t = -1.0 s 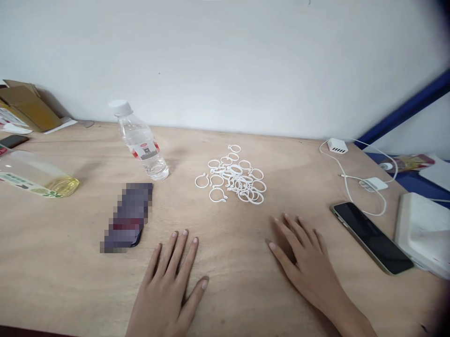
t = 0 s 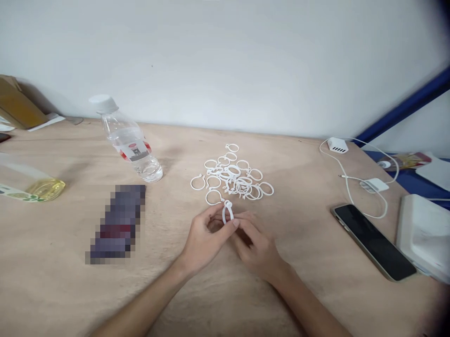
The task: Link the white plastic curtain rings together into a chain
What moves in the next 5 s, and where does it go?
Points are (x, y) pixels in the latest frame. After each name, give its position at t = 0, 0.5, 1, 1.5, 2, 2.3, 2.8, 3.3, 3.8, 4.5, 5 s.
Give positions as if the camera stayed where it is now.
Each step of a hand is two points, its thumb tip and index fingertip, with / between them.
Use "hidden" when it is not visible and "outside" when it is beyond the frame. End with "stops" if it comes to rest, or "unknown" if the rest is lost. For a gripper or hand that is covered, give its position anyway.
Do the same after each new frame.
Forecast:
white plastic curtain ring: (228, 214) (228, 223) (232, 231) (229, 223) (231, 227) (229, 232) (231, 236) stops
white plastic curtain ring: (214, 198) (214, 198) (214, 198) (214, 198) (214, 198) (214, 198) (226, 211) (228, 216) (228, 220) (225, 221) (223, 220)
left hand: (237, 218)/(234, 210) (236, 231)/(238, 211) (234, 235)/(242, 218) (236, 229)/(241, 219) (240, 234)/(241, 221) (211, 208)/(213, 193) (226, 221)/(230, 217) (228, 225)/(235, 214) (234, 228)/(236, 214) (236, 229)/(233, 222) (238, 228)/(235, 213)
right hand: (234, 230)/(226, 227) (245, 215)/(236, 206) (248, 216)/(238, 212) (240, 216)/(233, 212) (240, 216)/(233, 216) (238, 220)/(233, 222) (239, 215)/(235, 205) (240, 214)/(233, 212) (240, 214)/(234, 213) (238, 217)/(231, 215) (238, 218)/(231, 218)

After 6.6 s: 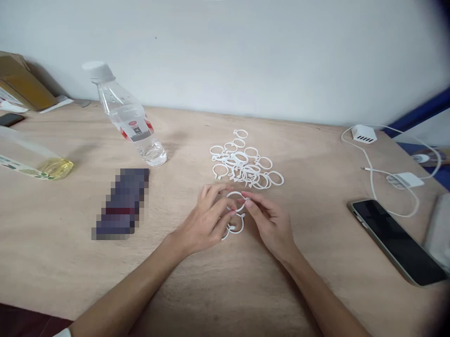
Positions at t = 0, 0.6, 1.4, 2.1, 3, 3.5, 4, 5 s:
white plastic curtain ring: (235, 201) (228, 205) (231, 206) (216, 224) stops
white plastic curtain ring: (220, 170) (220, 170) (220, 170) (220, 170) (221, 185) (232, 196) (229, 203) (228, 213)
left hand: (232, 213)/(236, 212) (236, 212)/(237, 200) (231, 207)/(233, 192) (215, 192)/(220, 172) (212, 189)/(220, 188) (227, 200)/(227, 184) (233, 211)/(239, 185) (236, 218)/(233, 215)
right hand: (245, 201)/(238, 193) (242, 206)/(235, 197) (245, 205)/(238, 204) (238, 214)/(231, 213) (237, 212)/(232, 204) (240, 207)/(233, 205) (240, 211)/(230, 214) (241, 209)/(235, 206)

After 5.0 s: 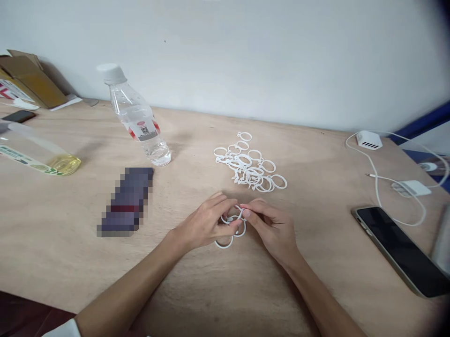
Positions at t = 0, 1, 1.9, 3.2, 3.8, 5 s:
white plastic curtain ring: (232, 214) (213, 223) stops
white plastic curtain ring: hidden hidden hidden (247, 185) (251, 180) (256, 196)
left hand: (239, 220)/(237, 217) (234, 185)/(235, 174) (231, 166)/(231, 173) (244, 173)/(245, 177) (244, 172)/(245, 176) (251, 182)/(248, 188)
right hand: (245, 211)/(239, 208) (243, 216)/(236, 218) (241, 214)/(237, 213) (247, 206)/(251, 180) (244, 206)/(246, 184) (252, 203)/(253, 201)

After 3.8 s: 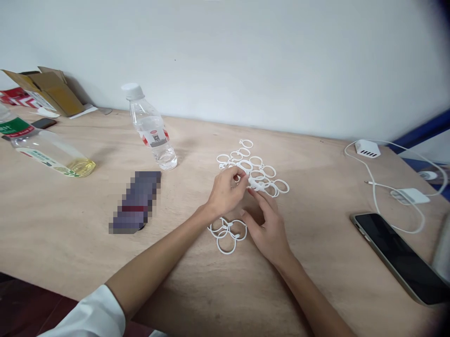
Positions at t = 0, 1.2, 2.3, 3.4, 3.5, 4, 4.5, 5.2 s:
white plastic curtain ring: (252, 184) (256, 199) (237, 211) (232, 219) (231, 219) (239, 201) (239, 203) (238, 221)
left hand: (245, 177)/(246, 180) (252, 186)/(249, 191) (251, 197)/(251, 207) (244, 209)/(246, 200) (245, 209)/(243, 200) (251, 213)/(243, 194) (256, 214)/(246, 203) (250, 184)/(249, 184)
right hand: (245, 209)/(247, 188) (252, 205)/(253, 204) (249, 209)/(244, 200) (242, 215)/(238, 204) (243, 216)/(236, 208) (252, 207)/(253, 203) (251, 206)/(245, 204) (250, 214)/(242, 215)

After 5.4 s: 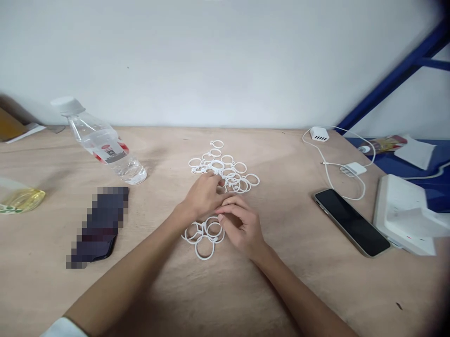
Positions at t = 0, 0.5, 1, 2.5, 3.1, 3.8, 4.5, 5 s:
white plastic curtain ring: hidden (230, 191) (221, 197) (214, 203) (208, 205) hidden hidden hidden
white plastic curtain ring: hidden hidden hidden (221, 181) (216, 185) (226, 201) (217, 211) (214, 217)
left hand: (232, 191)/(224, 190) (221, 192)/(222, 188) (227, 205)/(226, 183) (213, 186)/(214, 186) (208, 187)/(212, 182) (227, 206)/(228, 194) (225, 213)/(229, 216) (231, 186)/(226, 191)
right hand: (221, 214)/(215, 217) (230, 203)/(230, 187) (222, 210)/(214, 206) (223, 205)/(217, 207) (224, 203)/(218, 208) (226, 203)/(227, 198) (223, 202)/(220, 205) (225, 212)/(219, 213)

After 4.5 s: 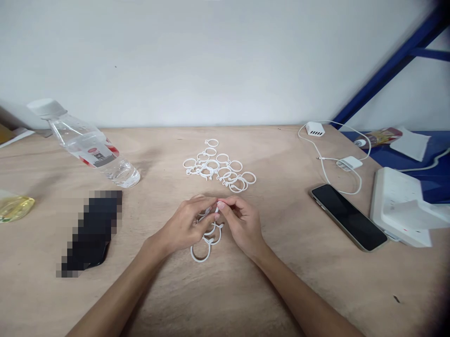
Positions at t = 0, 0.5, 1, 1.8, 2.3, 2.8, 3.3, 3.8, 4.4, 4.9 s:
white plastic curtain ring: hidden hidden (215, 171) (215, 202) (213, 211) (211, 209) (205, 216) (204, 218) (209, 211) (210, 211)
left hand: (220, 214)/(225, 216) (226, 186)/(221, 190) (214, 174)/(214, 174) (221, 205)/(222, 194) (219, 213)/(217, 203) (216, 212)/(209, 212) (215, 215)/(199, 221) (213, 214)/(201, 222) (213, 213)/(209, 209) (213, 208)/(214, 199)
right hand: (219, 202)/(216, 205) (220, 212)/(214, 214) (219, 209)/(215, 210) (218, 210)/(217, 205) (223, 208)/(214, 206) (221, 205)/(213, 206) (221, 211)/(211, 205) (219, 209)/(210, 208) (227, 200)/(222, 193) (228, 201)/(221, 191)

